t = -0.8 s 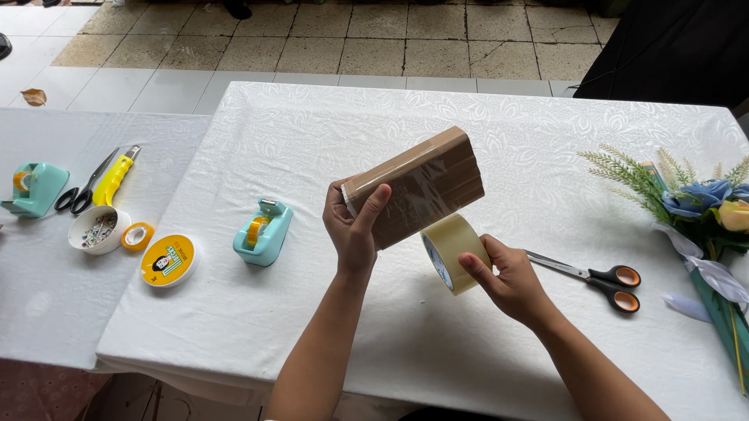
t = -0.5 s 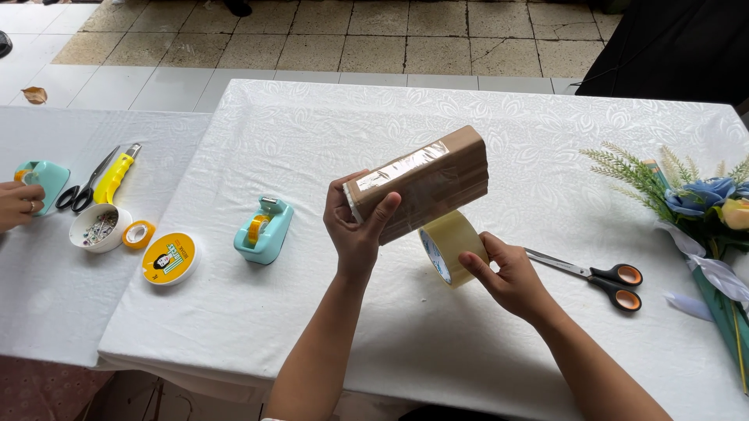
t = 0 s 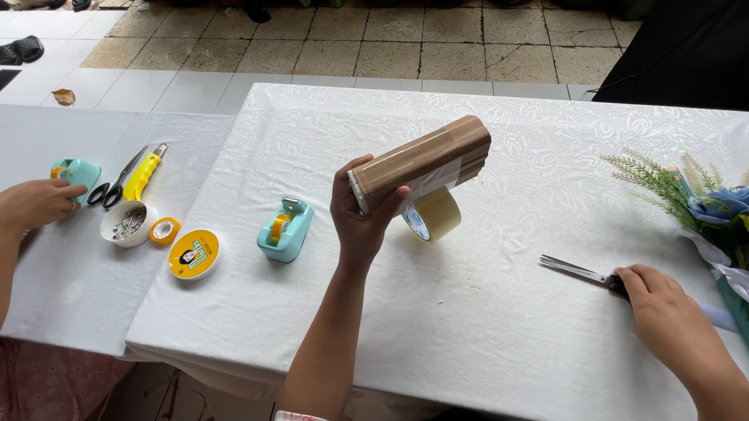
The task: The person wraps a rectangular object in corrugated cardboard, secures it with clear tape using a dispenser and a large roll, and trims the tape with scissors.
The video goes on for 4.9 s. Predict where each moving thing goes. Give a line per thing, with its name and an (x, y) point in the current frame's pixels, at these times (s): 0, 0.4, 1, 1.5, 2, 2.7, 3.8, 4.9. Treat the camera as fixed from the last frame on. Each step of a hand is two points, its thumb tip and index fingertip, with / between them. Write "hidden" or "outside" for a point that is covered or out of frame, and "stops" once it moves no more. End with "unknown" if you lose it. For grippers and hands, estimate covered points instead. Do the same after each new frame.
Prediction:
cardboard-wrapped rectangular block: (421, 164) (409, 169) (442, 193) (456, 199) (458, 197) (457, 206) (471, 215) (430, 159)
large roll of clear tape: (431, 215) (423, 228) (446, 253) (444, 255) (446, 250) (441, 256) (450, 263) (426, 251)
black and orange handled scissors: (606, 281) (611, 290) (523, 242) (508, 239) (511, 235) (505, 243) (511, 251) (534, 252)
left hand: (402, 190)/(369, 161) (388, 193)/(357, 162) (411, 209)/(387, 174) (426, 220)/(403, 180) (429, 222)/(404, 180) (426, 234)/(403, 183) (437, 245)/(416, 191) (369, 183)/(367, 166)
right hand: (657, 309)/(621, 274) (632, 317)/(623, 288) (563, 274)/(533, 232) (550, 265)/(523, 230) (554, 261)/(523, 227) (547, 263)/(535, 241) (546, 269)/(550, 266) (451, 256)/(446, 210)

